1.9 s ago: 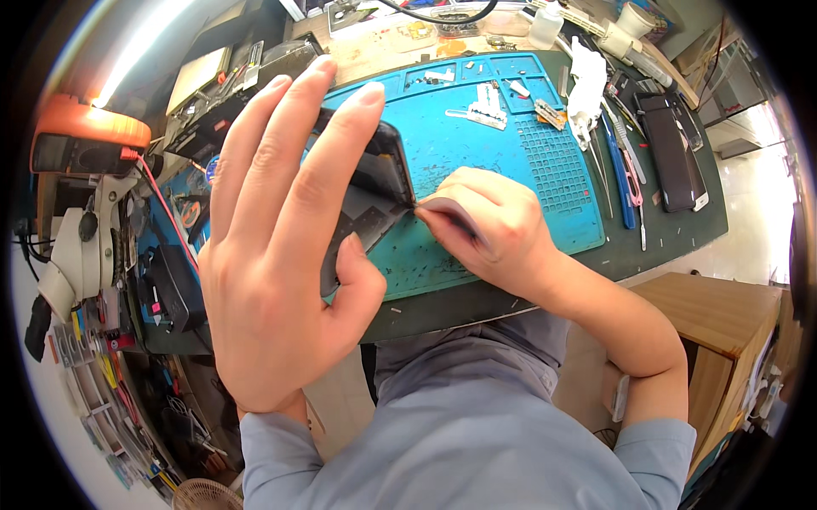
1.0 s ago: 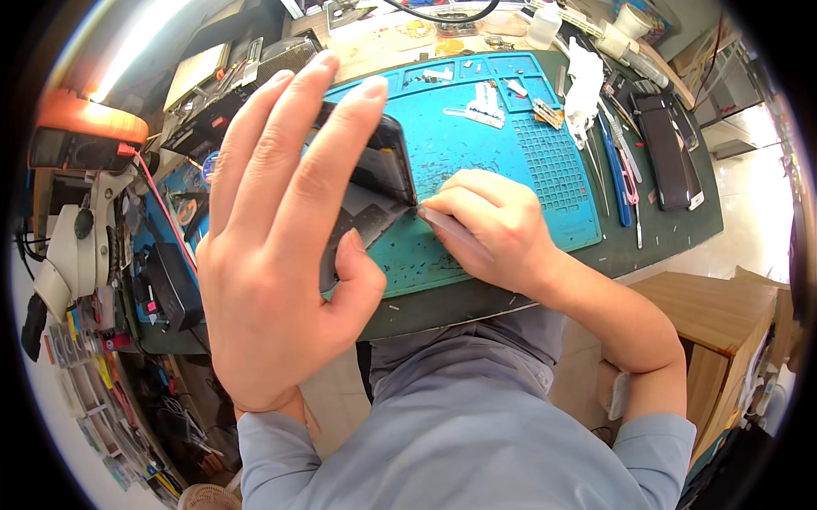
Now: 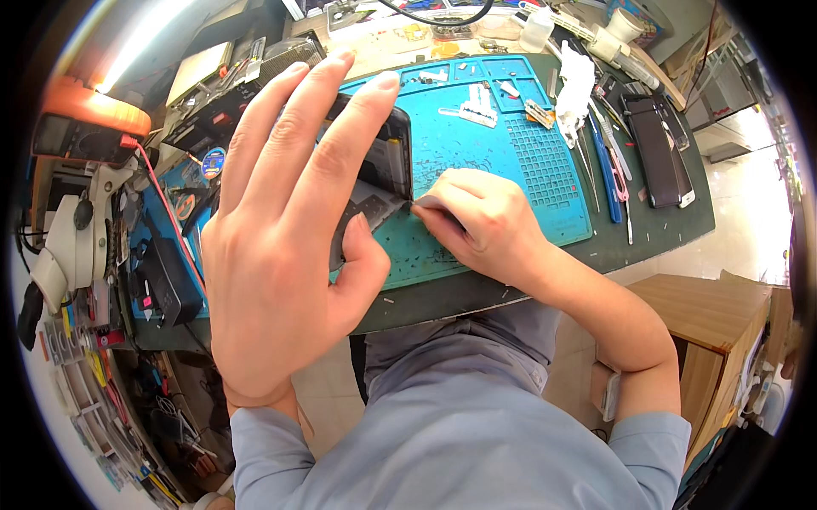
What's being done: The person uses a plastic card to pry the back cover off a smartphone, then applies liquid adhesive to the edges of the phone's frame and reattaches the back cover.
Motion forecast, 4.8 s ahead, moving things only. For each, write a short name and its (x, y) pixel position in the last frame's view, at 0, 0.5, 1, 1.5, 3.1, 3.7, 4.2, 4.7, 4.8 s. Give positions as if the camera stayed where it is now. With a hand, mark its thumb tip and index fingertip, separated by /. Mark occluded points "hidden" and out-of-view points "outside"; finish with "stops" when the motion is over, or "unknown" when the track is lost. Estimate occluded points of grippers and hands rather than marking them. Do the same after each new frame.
black OPPO smartphone with loose back cover: (368, 176) (375, 176) (385, 151) (460, 232) (406, 172) (402, 171) stops
translucent plastic card: (440, 213) (436, 210) (513, 183) (536, 148) (536, 148) (536, 148) (535, 148) (538, 144) (525, 136)
left hand: (320, 222)/(374, 87) (324, 219)/(381, 85) (346, 188)/(405, 79) (500, 333)/(532, 314) (400, 165)/(389, 52) (398, 164)/(362, 58) (394, 156)/(344, 63) (398, 164)/(348, 62) (398, 167)/(349, 64)
right hand: (423, 214)/(444, 212) (421, 215)/(441, 212) (492, 197)/(500, 167) (495, 206)/(476, 212) (479, 139)/(479, 91) (532, 150)/(535, 94) (537, 159)/(536, 97) (522, 130)/(525, 102) (516, 128)/(509, 112)

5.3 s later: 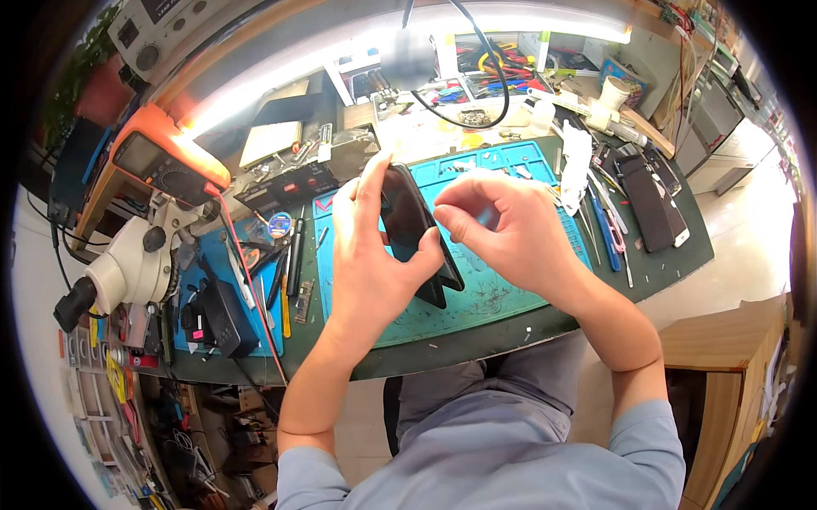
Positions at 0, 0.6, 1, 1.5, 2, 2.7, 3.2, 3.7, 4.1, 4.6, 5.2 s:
black OPPO smartphone with loose back cover: (419, 235) (423, 233) (423, 232) (412, 242) (408, 259) (410, 264) (406, 264) (418, 262) (415, 267) (406, 284) (417, 262)
translucent plastic card: (476, 222) (492, 221) (490, 223) (488, 243) (478, 257) (474, 264) (477, 257) (475, 255) (476, 258) (483, 267) (472, 254)
left hand: (428, 235)/(384, 154) (433, 241)/(393, 155) (442, 248)/(393, 154) (390, 196)/(368, 174) (388, 194)/(399, 185) (406, 203)/(414, 197) (396, 198)/(408, 192) (381, 193)/(403, 194) (397, 198)/(415, 201) (420, 215)/(426, 219) (392, 194)/(404, 196)
right hand: (447, 219)/(446, 212) (447, 223)/(452, 218) (446, 218)/(449, 216) (441, 226)/(438, 223) (434, 238)/(443, 242) (433, 238)/(442, 249) (436, 238)/(438, 245) (437, 228)/(441, 242) (437, 233)/(442, 245) (441, 250)/(454, 254) (436, 225)/(440, 237)

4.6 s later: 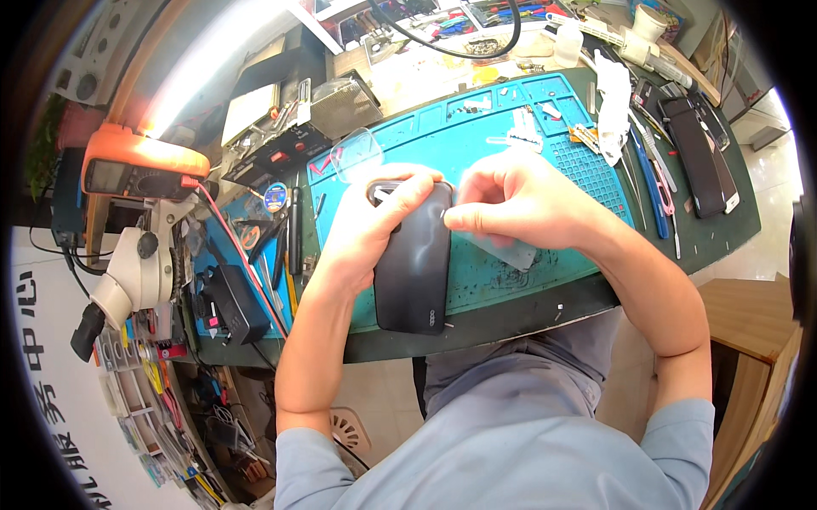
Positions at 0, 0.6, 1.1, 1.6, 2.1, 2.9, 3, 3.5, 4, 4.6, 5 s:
black OPPO smartphone with loose back cover: (412, 256) (424, 229) (424, 237) (422, 232) (422, 239) (421, 217) (426, 236) (476, 245) (484, 256) stops
translucent plastic card: (500, 244) (485, 227) (486, 230) (485, 226) (486, 228) (497, 176) (493, 212) stops
small translucent squeeze bottle with nozzle: (567, 42) (567, 42) (567, 42) (567, 42) (567, 42) (567, 42) (567, 42) (558, 38) (509, 159) stops
left hand: (420, 173)/(432, 175) (384, 151)/(403, 149) (398, 158)/(415, 155) (376, 149)/(399, 146) (398, 160)/(412, 155) (372, 142)/(379, 139) (392, 159)/(404, 154) (427, 181)/(454, 175) (438, 179)/(465, 171) (444, 180)/(471, 172) (445, 181)/(472, 172)
right hand: (451, 215)/(469, 217) (442, 184)/(450, 197) (444, 188)/(455, 202) (441, 178)/(447, 195) (444, 185)/(450, 200) (475, 117)/(462, 108) (501, 102)/(508, 94) (557, 60)/(561, 23) (554, 154)/(509, 126) (556, 153)/(506, 132) (552, 157)/(509, 137)

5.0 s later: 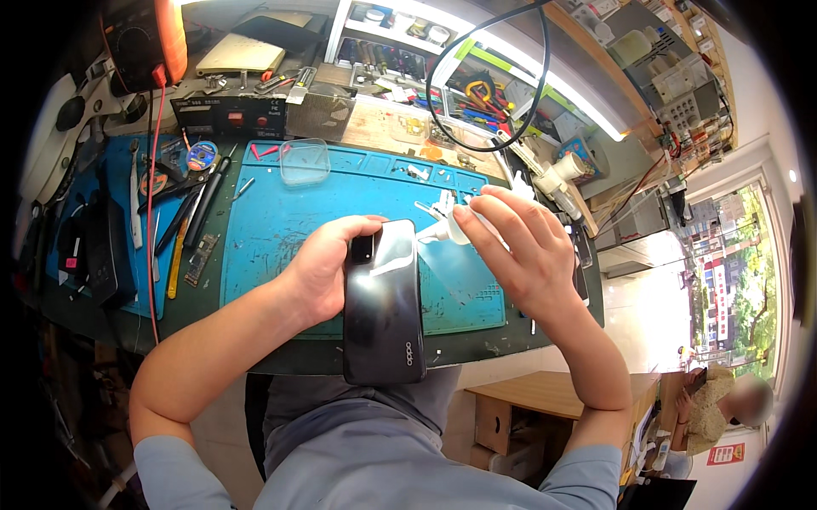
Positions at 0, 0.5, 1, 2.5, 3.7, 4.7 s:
black OPPO smartphone with loose back cover: (383, 301) (384, 304) (383, 305) (380, 303) (358, 283) (358, 286)
small translucent squeeze bottle with nozzle: (463, 226) (465, 230) (465, 232) (522, 162) (368, 122) (368, 122)
left hand: (373, 220)/(396, 223) (377, 223)/(400, 227) (377, 223)/(401, 228) (370, 223)/(396, 226) (347, 201)/(365, 201) (375, 226)/(363, 219)
right hand: (479, 234)/(464, 209) (482, 233)/(461, 212) (484, 231)/(461, 216) (510, 166)/(521, 153) (409, 154)/(413, 160) (395, 246)/(391, 259)

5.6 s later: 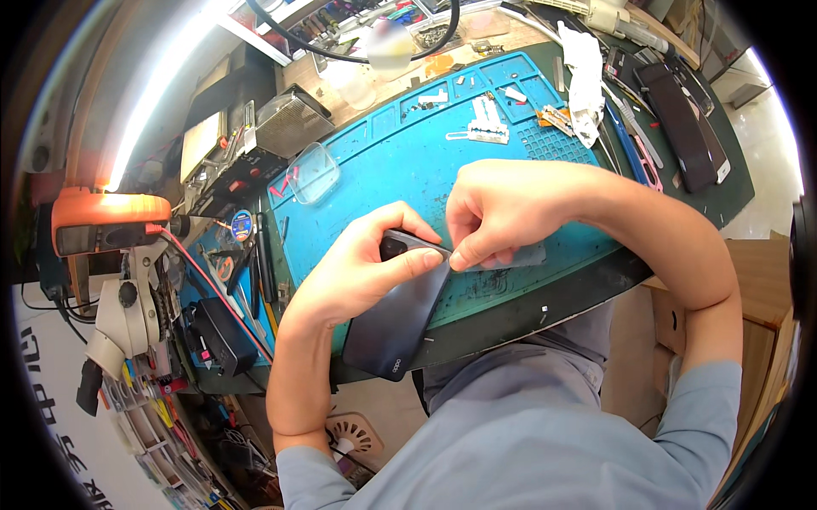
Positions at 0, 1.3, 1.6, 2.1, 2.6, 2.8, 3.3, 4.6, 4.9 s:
black OPPO smartphone with loose back cover: (397, 306) (405, 213) (409, 216) (403, 226) (407, 227) (406, 228) (405, 228) (422, 217) (377, 235)
translucent plastic card: (500, 255) (500, 177) stops
left hand: (438, 259)/(428, 245) (380, 202)/(325, 125) (407, 228)/(334, 122) (390, 230)/(333, 135) (379, 211)/(326, 133) (372, 204)/(328, 133) (361, 190)/(340, 133) (381, 173)/(373, 127) (372, 222)/(383, 180)
right hand: (459, 266)/(479, 261) (411, 258)/(382, 163) (416, 257)/(391, 159) (412, 266)/(384, 155) (420, 268)/(390, 149) (418, 267)/(391, 147) (420, 268)/(397, 145) (417, 274)/(418, 121) (459, 217)/(446, 141)

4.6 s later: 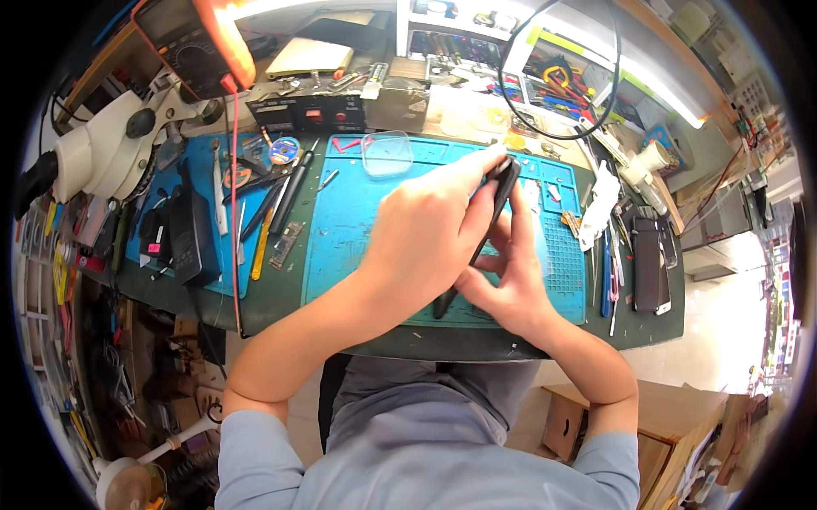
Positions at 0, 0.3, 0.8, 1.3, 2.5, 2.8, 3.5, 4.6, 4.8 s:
black OPPO smartphone with loose back cover: (480, 235) (457, 227) (423, 265) (430, 257) (433, 241) (429, 241) (429, 240) (403, 278) (403, 278)
translucent plastic card: (534, 240) (534, 240) (526, 234) (535, 254) (519, 264) (513, 264) (510, 269) (497, 341) (497, 341)
small translucent squeeze bottle with nozzle: (446, 110) (446, 110) (446, 110) (446, 110) (446, 110) (446, 110) (446, 110) (522, 203) (533, 302)
left hand: (482, 189)/(492, 158) (461, 217)/(485, 195) (449, 288)/(470, 273) (446, 275)/(463, 274) (456, 271)/(474, 252) (459, 262)/(463, 247) (463, 263)/(466, 249) (429, 325)/(430, 327) (430, 324)/(431, 325)
right hand: (449, 274)/(504, 172) (488, 251)/(502, 196) (511, 261)/(545, 232) (526, 262)/(522, 246) (517, 270)/(525, 265) (519, 270)/(523, 264) (517, 277)/(516, 267) (517, 223)/(517, 179) (537, 306)/(532, 281)

